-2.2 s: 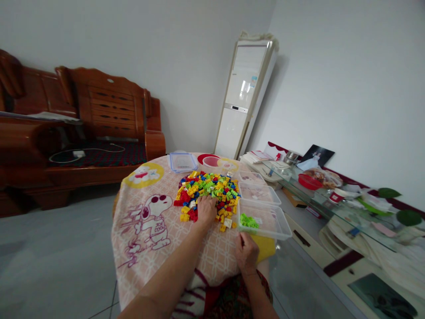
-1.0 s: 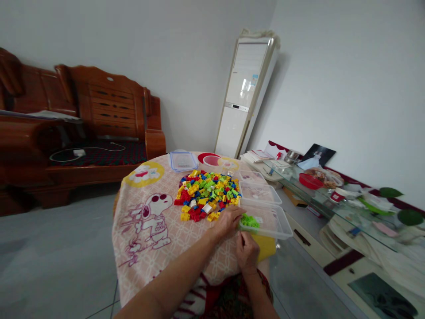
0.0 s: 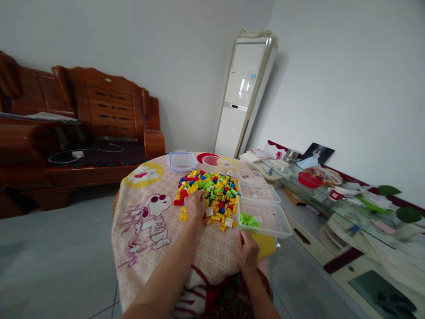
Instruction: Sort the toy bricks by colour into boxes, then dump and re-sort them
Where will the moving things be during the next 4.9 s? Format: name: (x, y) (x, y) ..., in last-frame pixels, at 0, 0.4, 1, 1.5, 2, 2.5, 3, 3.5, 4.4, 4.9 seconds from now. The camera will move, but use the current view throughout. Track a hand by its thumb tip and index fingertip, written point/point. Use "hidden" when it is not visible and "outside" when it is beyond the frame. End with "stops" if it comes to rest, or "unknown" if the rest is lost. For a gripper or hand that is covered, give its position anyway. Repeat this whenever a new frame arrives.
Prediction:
left hand: (203, 196)/(206, 193) (200, 201)/(201, 197) (225, 201)/(228, 200) (238, 212)/(244, 208) (203, 199)/(205, 195) (220, 200)/(223, 198) (244, 217)/(246, 213) (246, 222)/(248, 219) (222, 203)/(227, 199) (231, 217)/(231, 217)

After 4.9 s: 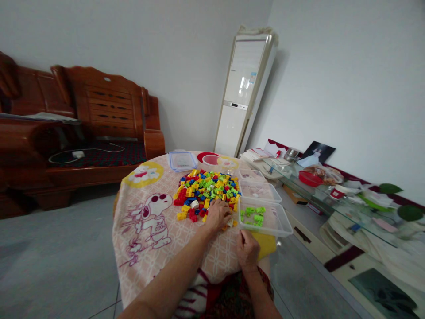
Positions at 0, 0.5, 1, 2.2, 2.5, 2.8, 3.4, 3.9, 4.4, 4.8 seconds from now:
left hand: (232, 216)/(231, 216) (232, 215)/(231, 216) (231, 214)/(231, 215) (230, 214)/(228, 214) (230, 214)/(229, 215) (229, 215)/(228, 216) (226, 215)/(227, 215) (242, 211)/(245, 210) (210, 194)/(211, 190) (211, 198)/(210, 195)

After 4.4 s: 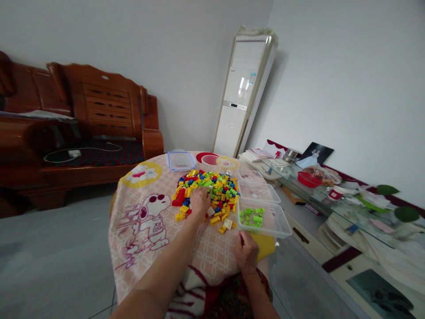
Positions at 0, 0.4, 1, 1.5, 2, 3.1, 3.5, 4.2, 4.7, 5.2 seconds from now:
left hand: (209, 194)/(210, 190) (209, 198)/(209, 195) (211, 195)/(212, 190) (232, 207)/(235, 201) (241, 216)/(245, 211) (208, 200)/(210, 198) (210, 198)/(213, 195) (241, 217)/(248, 214) (199, 197)/(202, 196) (196, 199)/(200, 197)

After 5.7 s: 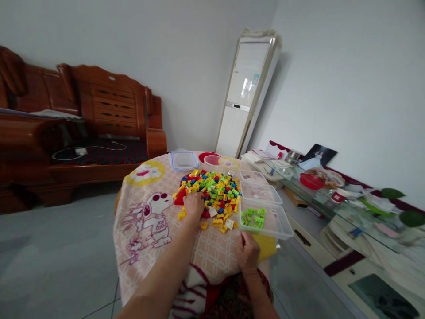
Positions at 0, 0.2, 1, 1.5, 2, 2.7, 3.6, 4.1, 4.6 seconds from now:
left hand: (200, 199)/(203, 198) (200, 199)/(203, 199) (211, 196)/(212, 196) (235, 206)/(239, 206) (224, 201)/(228, 200) (233, 216)/(236, 215) (238, 204)/(239, 203) (219, 213)/(222, 207) (212, 219)/(215, 221)
right hand: (241, 234)/(238, 238) (241, 234)/(238, 239) (241, 235)/(238, 239) (242, 234)/(238, 238) (242, 234)/(238, 239) (241, 234)/(238, 239) (242, 234)/(238, 239) (241, 235)/(238, 239) (234, 214)/(231, 212)

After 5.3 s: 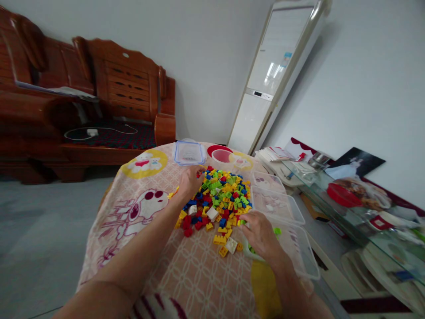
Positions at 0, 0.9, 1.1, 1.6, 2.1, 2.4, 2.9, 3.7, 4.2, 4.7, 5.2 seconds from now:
white square toy brick: (212, 214) (212, 214) (212, 214) (212, 214) (212, 214) (212, 214) (212, 214) (212, 214) (210, 213) (214, 214) (239, 183)
left hand: (203, 174)/(206, 171) (231, 196)/(238, 190) (242, 213)/(253, 210) (236, 191)/(243, 185) (214, 195)/(214, 171) (219, 198)/(219, 175) (183, 172)/(181, 167) (182, 177)/(183, 177) stops
right hand: (244, 224)/(240, 224) (250, 195)/(245, 201) (262, 192)/(257, 194) (264, 200)/(261, 204) (256, 201)/(250, 203) (247, 206)/(242, 203) (245, 207)/(243, 211) (243, 207)/(241, 210) (213, 229)/(211, 230) (218, 219)/(214, 222) (241, 187)/(239, 188)

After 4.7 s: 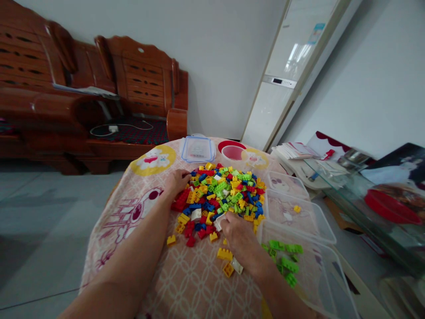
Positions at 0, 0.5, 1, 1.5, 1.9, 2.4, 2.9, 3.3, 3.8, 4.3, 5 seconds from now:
white square toy brick: (220, 222) (249, 189) (247, 168) (238, 162) stops
white square toy brick: (196, 214) (196, 214) (196, 214) (196, 214) (196, 215) (196, 217) (256, 168) (251, 165) stops
white square toy brick: (237, 265) (237, 265) (237, 265) (237, 265) (237, 265) (237, 265) (237, 265) (237, 265) (237, 265) (237, 264) (253, 192)
right hand: (224, 227)/(221, 230) (253, 191)/(251, 193) (250, 170)/(249, 171) (206, 216)/(205, 215) (198, 215)/(197, 216) (201, 220)/(199, 217) (253, 173)/(255, 168) (256, 173)/(257, 169) (238, 245)/(232, 251) (241, 263)/(230, 255) (252, 189)/(252, 185)

